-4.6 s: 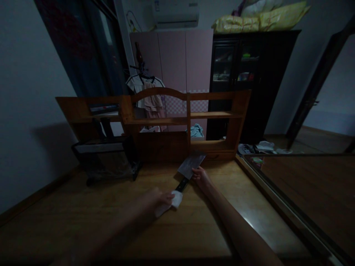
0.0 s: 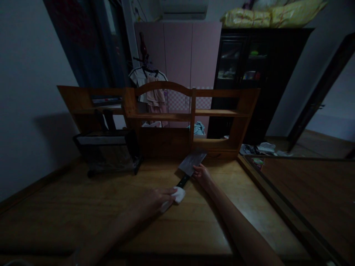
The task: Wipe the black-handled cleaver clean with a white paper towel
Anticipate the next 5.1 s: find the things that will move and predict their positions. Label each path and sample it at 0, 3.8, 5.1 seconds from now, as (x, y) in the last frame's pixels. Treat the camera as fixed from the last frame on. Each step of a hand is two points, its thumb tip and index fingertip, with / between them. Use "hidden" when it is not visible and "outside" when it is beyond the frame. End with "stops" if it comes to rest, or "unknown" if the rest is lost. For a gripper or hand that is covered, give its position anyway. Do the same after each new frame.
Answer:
white paper towel: (176, 197) (173, 188) (184, 185)
left hand: (169, 202)/(180, 199) (171, 187)/(176, 190) (176, 190)/(189, 183)

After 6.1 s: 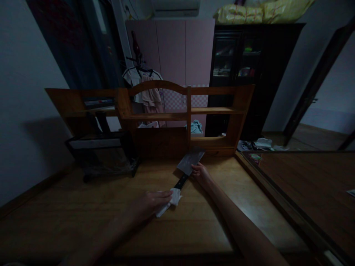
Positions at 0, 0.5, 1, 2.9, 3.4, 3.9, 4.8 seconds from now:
black-handled cleaver: (187, 168) (187, 167) (187, 167) (187, 166) (188, 168) (187, 168) (188, 160)
white paper towel: (172, 199) (185, 179) hidden (187, 182) (177, 195) (167, 197) (194, 193)
left hand: (161, 204)/(175, 198) (179, 184)/(187, 176) unknown

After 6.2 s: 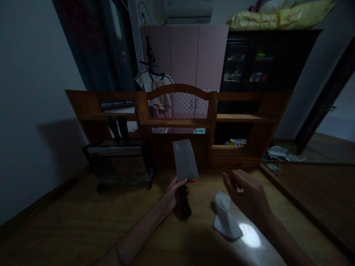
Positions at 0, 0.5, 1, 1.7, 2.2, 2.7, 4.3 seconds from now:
black-handled cleaver: (186, 171) (187, 181) (188, 185) (190, 186) (192, 188) stops
white paper towel: (226, 217) (226, 217) (226, 217) (228, 206) (218, 208) (188, 206) (187, 211)
left hand: (188, 179)/(188, 176) (192, 187)/(191, 181) (194, 188)/(192, 183) (196, 188)/(195, 186) (192, 182)/(195, 183) (191, 183)/(194, 186) (192, 184)/(194, 183)

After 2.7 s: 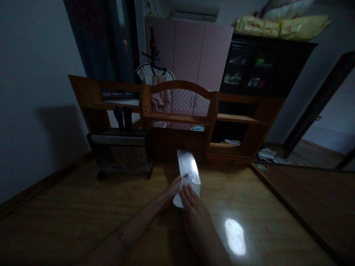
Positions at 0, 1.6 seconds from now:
right hand: (194, 211)/(180, 188) (195, 233)/(182, 198)

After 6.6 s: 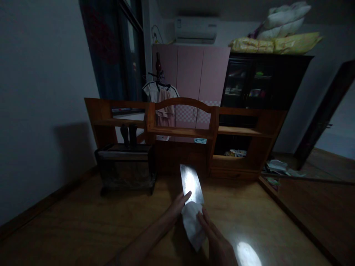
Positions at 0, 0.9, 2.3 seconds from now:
white paper towel: (194, 224) (188, 234) (199, 240)
right hand: (211, 242)/(197, 215) (198, 248)/(182, 228) (207, 253)/(199, 233)

